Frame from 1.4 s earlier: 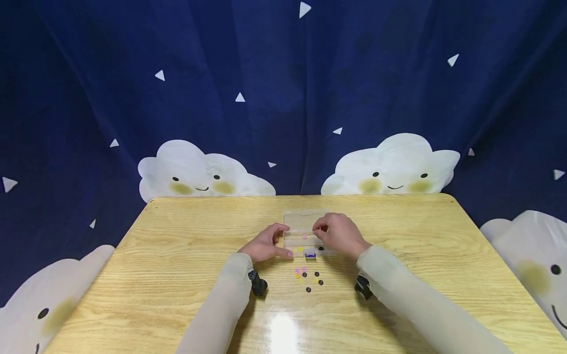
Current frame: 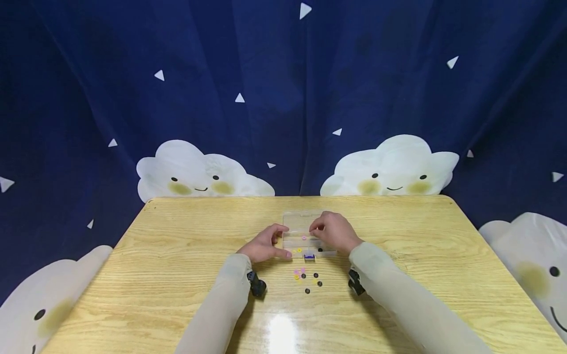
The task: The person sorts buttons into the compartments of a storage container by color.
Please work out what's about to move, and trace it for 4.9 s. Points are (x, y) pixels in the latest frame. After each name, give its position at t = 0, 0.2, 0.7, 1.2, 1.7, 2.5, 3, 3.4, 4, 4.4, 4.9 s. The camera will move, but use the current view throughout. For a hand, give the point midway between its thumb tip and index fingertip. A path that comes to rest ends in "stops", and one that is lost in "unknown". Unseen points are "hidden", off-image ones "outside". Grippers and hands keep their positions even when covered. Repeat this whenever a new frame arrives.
right hand: (313, 232) (313, 233) (312, 234) (312, 234) (313, 235) (312, 234) (312, 234) (316, 234) (327, 241) (325, 253) (322, 268)

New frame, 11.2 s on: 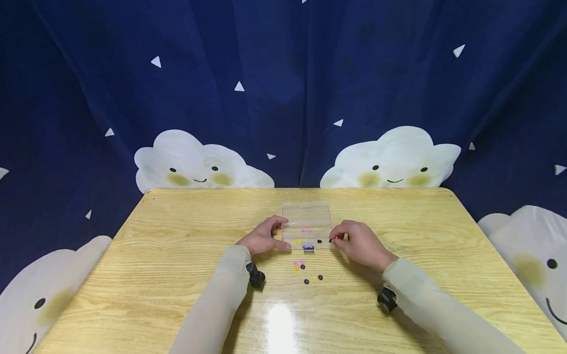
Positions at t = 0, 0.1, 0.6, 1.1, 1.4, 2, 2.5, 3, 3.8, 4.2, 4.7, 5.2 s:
right hand: (333, 241) (333, 241) (332, 239) (331, 239) (331, 238) (330, 237) (331, 238) (331, 238) (332, 238) (329, 241) (319, 261) (310, 267)

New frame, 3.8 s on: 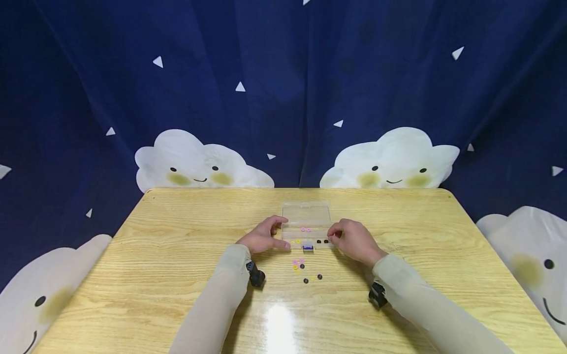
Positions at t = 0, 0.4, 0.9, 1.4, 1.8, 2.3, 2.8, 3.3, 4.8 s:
right hand: (331, 238) (328, 241) (318, 260) (310, 266) (314, 270) (316, 275) stops

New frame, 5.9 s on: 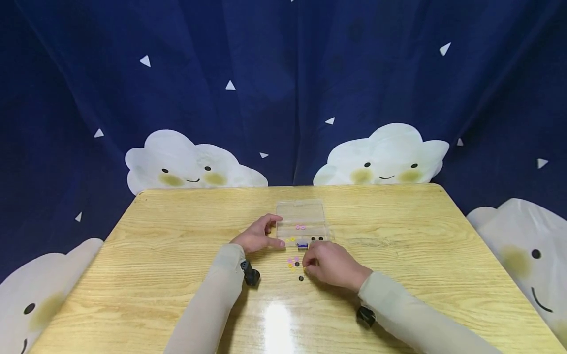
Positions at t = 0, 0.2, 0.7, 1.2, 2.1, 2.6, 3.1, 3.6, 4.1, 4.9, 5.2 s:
yellow button: (304, 268) (305, 259) (301, 247) (299, 240) (297, 236) (295, 236) stops
right hand: (308, 268) (307, 261) (305, 248) (303, 242) (301, 234) stops

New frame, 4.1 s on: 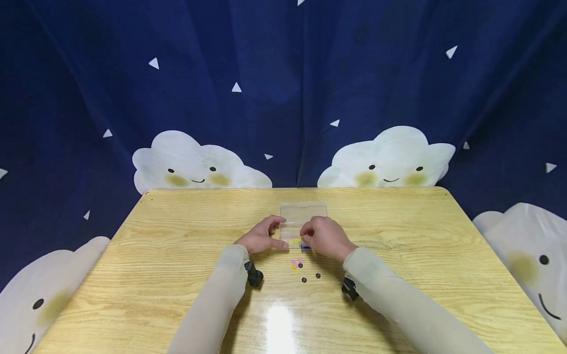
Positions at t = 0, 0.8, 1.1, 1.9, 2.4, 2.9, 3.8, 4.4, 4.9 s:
right hand: (304, 236) (304, 237) (304, 237) (312, 236) (318, 240) (326, 249) (326, 271) (323, 275) (319, 274)

